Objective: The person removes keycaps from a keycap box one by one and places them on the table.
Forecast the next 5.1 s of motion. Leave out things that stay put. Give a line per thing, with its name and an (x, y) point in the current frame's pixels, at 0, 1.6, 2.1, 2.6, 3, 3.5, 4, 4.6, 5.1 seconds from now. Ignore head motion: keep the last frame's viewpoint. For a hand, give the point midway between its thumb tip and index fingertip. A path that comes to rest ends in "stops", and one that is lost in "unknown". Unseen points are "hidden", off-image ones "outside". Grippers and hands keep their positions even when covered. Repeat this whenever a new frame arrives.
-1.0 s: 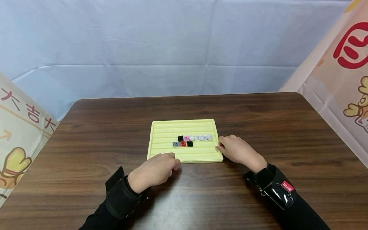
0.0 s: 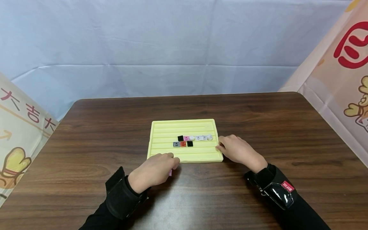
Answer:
pink keycap: (170, 173) hidden hidden (164, 166) stops
left hand: (175, 170) (169, 166) (169, 166) (168, 165) (165, 162) (163, 162) (161, 158) (170, 153) (178, 146)

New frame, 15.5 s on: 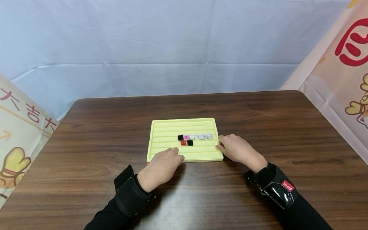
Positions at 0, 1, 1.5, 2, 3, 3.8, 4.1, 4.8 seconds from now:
left hand: (182, 165) (175, 164) (178, 166) (178, 166) (173, 160) (179, 166) (179, 166) (178, 162)

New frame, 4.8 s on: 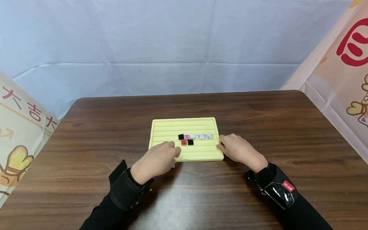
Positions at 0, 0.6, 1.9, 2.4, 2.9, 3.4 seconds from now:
left hand: (178, 161) (180, 153) (187, 142) stops

